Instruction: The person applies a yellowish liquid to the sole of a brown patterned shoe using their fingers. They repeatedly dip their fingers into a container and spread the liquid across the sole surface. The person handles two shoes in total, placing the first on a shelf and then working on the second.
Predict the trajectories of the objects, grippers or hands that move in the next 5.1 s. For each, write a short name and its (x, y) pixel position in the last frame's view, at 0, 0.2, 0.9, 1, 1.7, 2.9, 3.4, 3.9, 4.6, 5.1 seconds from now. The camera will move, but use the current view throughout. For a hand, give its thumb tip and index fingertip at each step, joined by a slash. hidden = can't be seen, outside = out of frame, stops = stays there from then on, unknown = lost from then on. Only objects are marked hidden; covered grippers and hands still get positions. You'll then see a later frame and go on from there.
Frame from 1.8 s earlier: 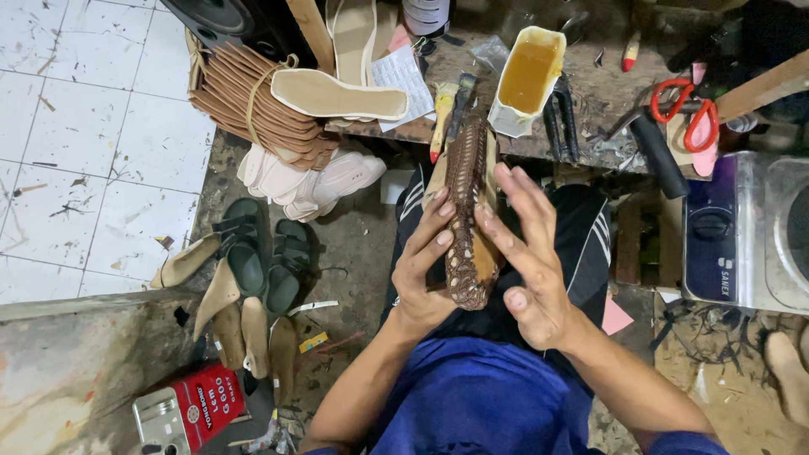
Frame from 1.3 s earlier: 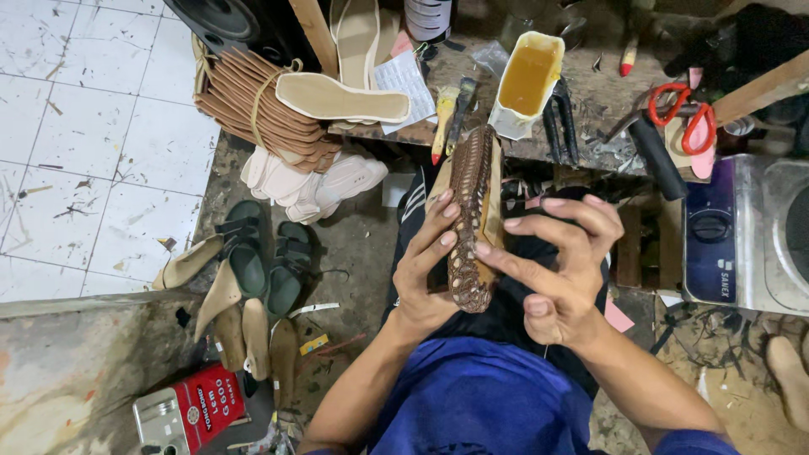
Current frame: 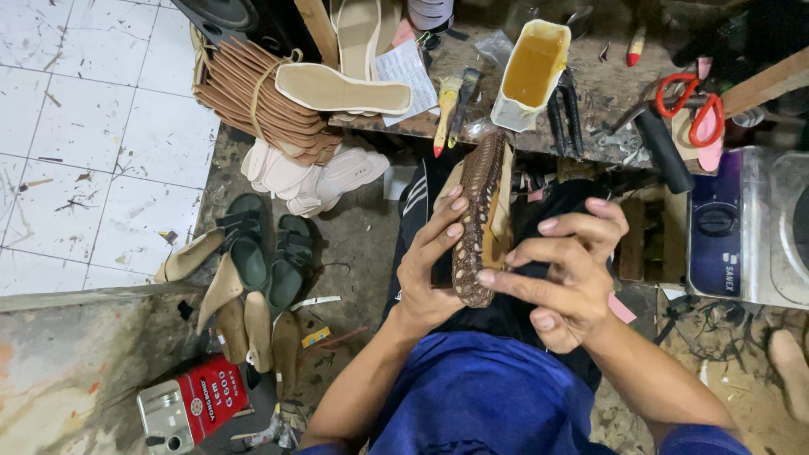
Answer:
brown woven patterned shoe: (479, 219) (479, 219) (481, 222) (482, 222) (482, 226) (471, 211) (474, 208) (479, 216) (482, 225) (487, 238)
left hand: (501, 280)/(459, 229) (500, 280)/(461, 229) (501, 280)/(463, 229) (502, 283)/(462, 231) (502, 281)/(462, 231) (495, 252)/(450, 209) (496, 255)/(457, 210) (499, 264)/(463, 212) (501, 272)/(464, 215) (503, 283)/(468, 210)
right hand: (528, 307)/(488, 261) (518, 306)/(484, 267) (521, 291)/(485, 258) (521, 277)/(487, 247) (516, 259)/(488, 230) (537, 187)/(522, 168) (534, 272)/(487, 234) (527, 268)/(485, 233) (519, 275)/(487, 244) (516, 277)/(487, 240)

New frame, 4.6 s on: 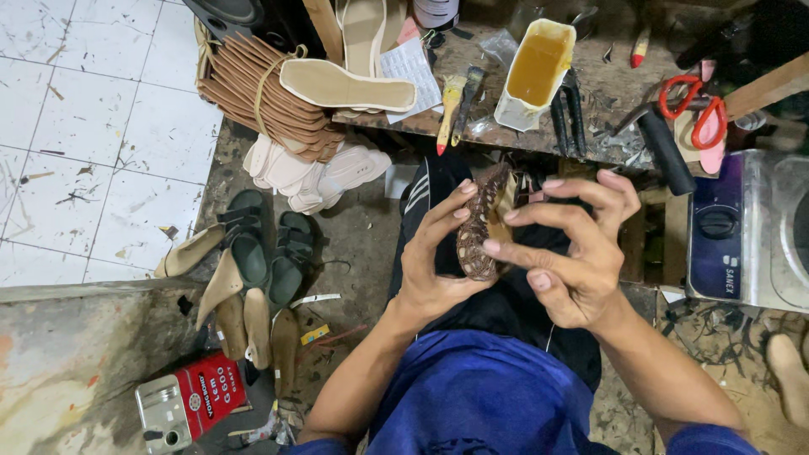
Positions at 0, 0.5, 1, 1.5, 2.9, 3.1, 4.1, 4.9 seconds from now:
brown woven patterned shoe: (484, 222) (489, 236) (488, 244) (492, 247) (445, 257) (455, 254) (477, 267) (477, 280)
left hand: (502, 270)/(467, 212) (504, 281)/(471, 207) (507, 290)/(472, 203) (512, 293)/(480, 200) (390, 237)/(409, 194) (418, 240)/(421, 191) (462, 258)/(455, 194) (456, 252)/(463, 196)
right hand: (521, 272)/(489, 241) (518, 274)/(489, 238) (515, 285)/(492, 246) (513, 287)/(492, 248) (551, 117)/(523, 96) (560, 112)/(543, 107) (509, 247)/(490, 197) (502, 255)/(490, 211)

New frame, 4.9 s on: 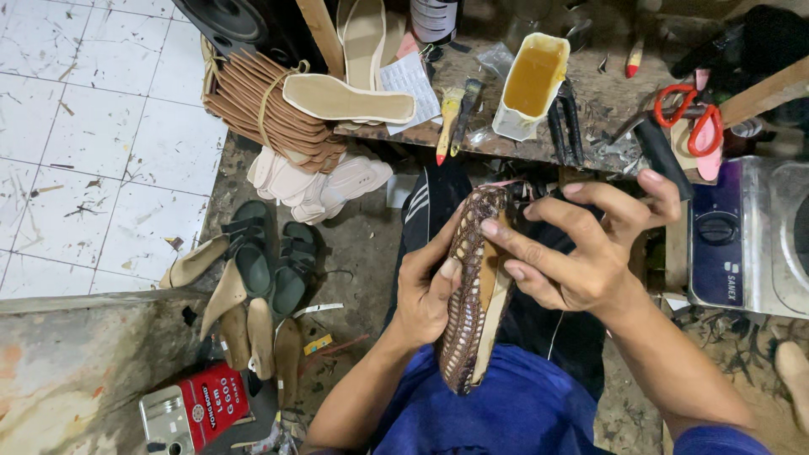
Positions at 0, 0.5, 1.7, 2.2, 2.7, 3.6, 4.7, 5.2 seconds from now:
brown woven patterned shoe: (477, 288) (474, 292) (473, 290) (475, 293) (471, 293) (459, 276) (463, 288) (463, 291)
left hand: (455, 261)/(462, 205) (455, 258)/(467, 206) (462, 262)/(469, 209) (465, 273)/(472, 211) (445, 257)/(460, 208) (432, 262)/(436, 211) (445, 275)/(448, 218) (444, 277)/(450, 219)
right hand: (500, 263)/(488, 220) (500, 281)/(486, 242) (508, 271)/(491, 236) (519, 256)/(499, 225) (547, 188)/(522, 176) (530, 208)/(507, 178) (511, 269)/(486, 226) (508, 266)/(486, 229)

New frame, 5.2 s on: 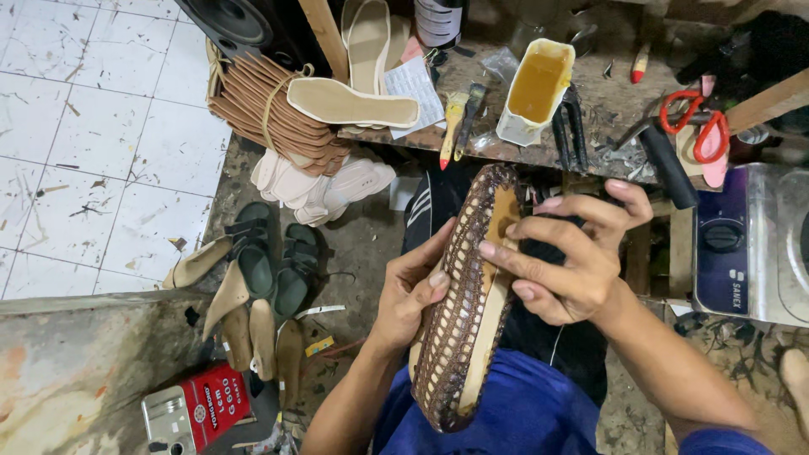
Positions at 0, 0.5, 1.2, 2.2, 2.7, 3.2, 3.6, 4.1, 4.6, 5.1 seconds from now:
brown woven patterned shoe: (465, 297) (463, 299) (462, 297) (450, 272) (451, 257) (467, 260) stops
left hand: (446, 283)/(453, 224) (445, 274)/(456, 223) (446, 271)/(455, 224) (409, 264)/(444, 229) (422, 248)/(433, 211) (448, 253)/(451, 208) stops
right hand: (511, 274)/(489, 236) (507, 286)/(483, 250) (502, 288)/(482, 258) (565, 115)/(543, 88) (567, 131)/(541, 127) (515, 258)/(485, 210) (515, 247)/(492, 208) (513, 261)/(493, 223) (510, 278)/(491, 243) (516, 269)/(493, 240)

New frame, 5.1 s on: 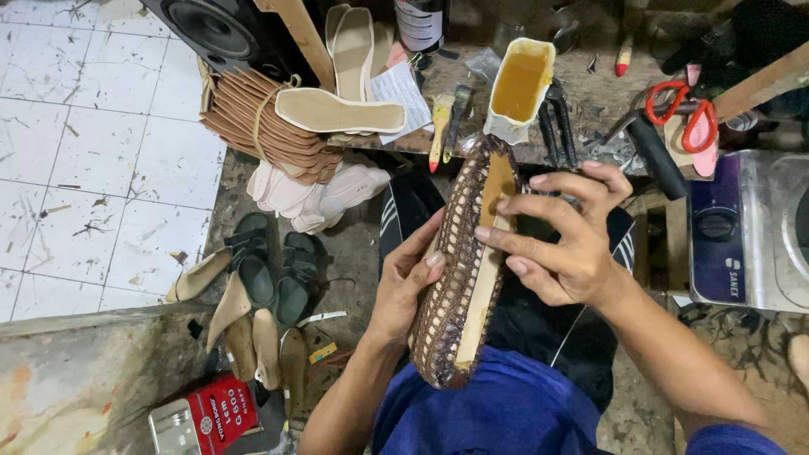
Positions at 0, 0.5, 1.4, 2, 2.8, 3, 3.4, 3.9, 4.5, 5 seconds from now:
brown woven patterned shoe: (461, 264) (464, 267) (430, 242) (457, 220) (465, 221) (464, 220) (463, 219) (463, 217) (464, 229) (451, 220)
left hand: (442, 260)/(446, 213) (441, 261)/(449, 216) (389, 251)/(431, 242) (423, 246)/(440, 193) (437, 246)/(439, 193) (434, 241)/(437, 192) (432, 243)/(436, 191) (433, 243)/(434, 190) (373, 311)/(427, 187) (453, 274)/(413, 220)
right hand: (506, 268)/(482, 240) (502, 261)/(480, 232) (543, 120)/(515, 104) (512, 260)/(472, 219) (492, 260)/(477, 214) (493, 276)/(475, 236) (491, 286)/(470, 248) (489, 283)/(470, 250) (523, 164)/(551, 95) (534, 128)/(546, 64)

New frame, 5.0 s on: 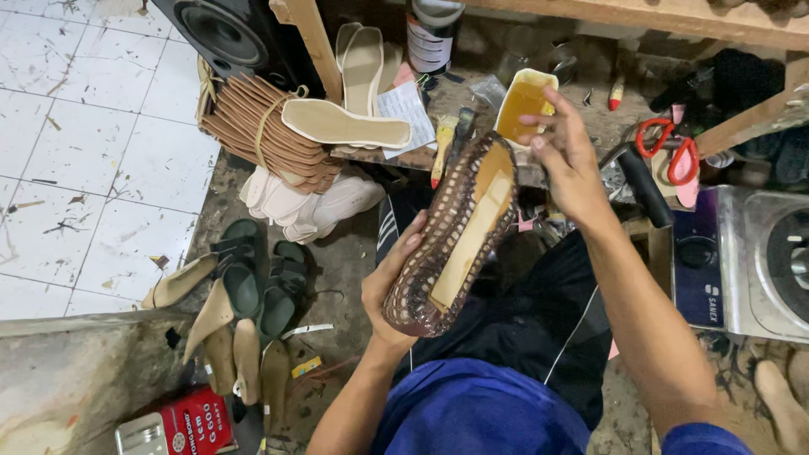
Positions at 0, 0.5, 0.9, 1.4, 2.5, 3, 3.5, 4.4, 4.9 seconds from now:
brown woven patterned shoe: (455, 236) (437, 236) (455, 216) (459, 219) (467, 220) (467, 218) (464, 220) (472, 234) (474, 249)
left hand: (455, 289)/(419, 234) (441, 284)/(410, 237) (457, 263)/(435, 228) (456, 269)/(445, 248) (463, 272)/(448, 247) (470, 271)/(449, 238) (466, 274)/(446, 234) (472, 272)/(457, 227) (479, 283)/(464, 228)
right hand: (534, 153)/(547, 94) (550, 145)/(526, 131) (515, 266)/(478, 217) (518, 278)/(482, 223) (516, 324)/(481, 277) (514, 324)/(476, 277) (509, 317)/(472, 275) (505, 308)/(476, 269) (503, 305)/(480, 270)

